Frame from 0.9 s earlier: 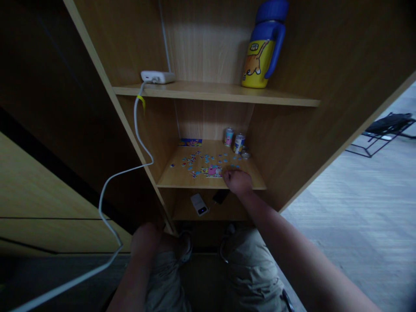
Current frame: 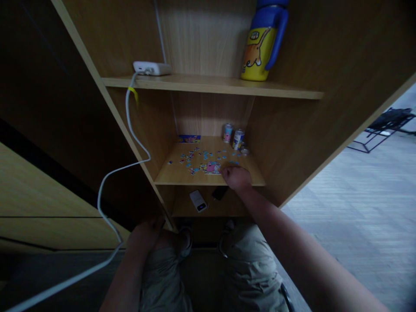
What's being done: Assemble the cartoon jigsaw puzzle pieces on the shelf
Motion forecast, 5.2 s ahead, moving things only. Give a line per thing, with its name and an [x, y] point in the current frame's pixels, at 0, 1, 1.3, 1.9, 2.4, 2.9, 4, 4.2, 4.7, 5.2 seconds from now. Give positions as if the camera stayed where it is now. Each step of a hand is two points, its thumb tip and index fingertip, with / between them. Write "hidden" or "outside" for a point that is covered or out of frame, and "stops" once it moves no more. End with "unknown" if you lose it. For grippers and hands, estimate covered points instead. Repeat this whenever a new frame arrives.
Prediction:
left hand: [161, 220]/[158, 228] [161, 223]/[158, 227] [159, 223]/[158, 227] [160, 224]/[159, 228] [163, 225]/[159, 227] [164, 228]/[157, 228] [160, 228]/[157, 229] [160, 228]/[157, 229] [166, 228]/[158, 228] [170, 226]/[166, 223]

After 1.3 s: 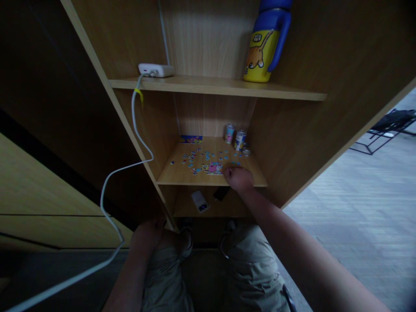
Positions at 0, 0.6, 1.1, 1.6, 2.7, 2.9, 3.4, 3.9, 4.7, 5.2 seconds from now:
left hand: [161, 222]/[160, 227] [162, 224]/[161, 227] [165, 225]/[161, 226] [166, 227]/[159, 227] [162, 227]/[159, 228] [162, 228]/[159, 228] [168, 228]/[160, 227] [172, 226]/[168, 222] [172, 225]/[166, 225] [171, 225]/[164, 226]

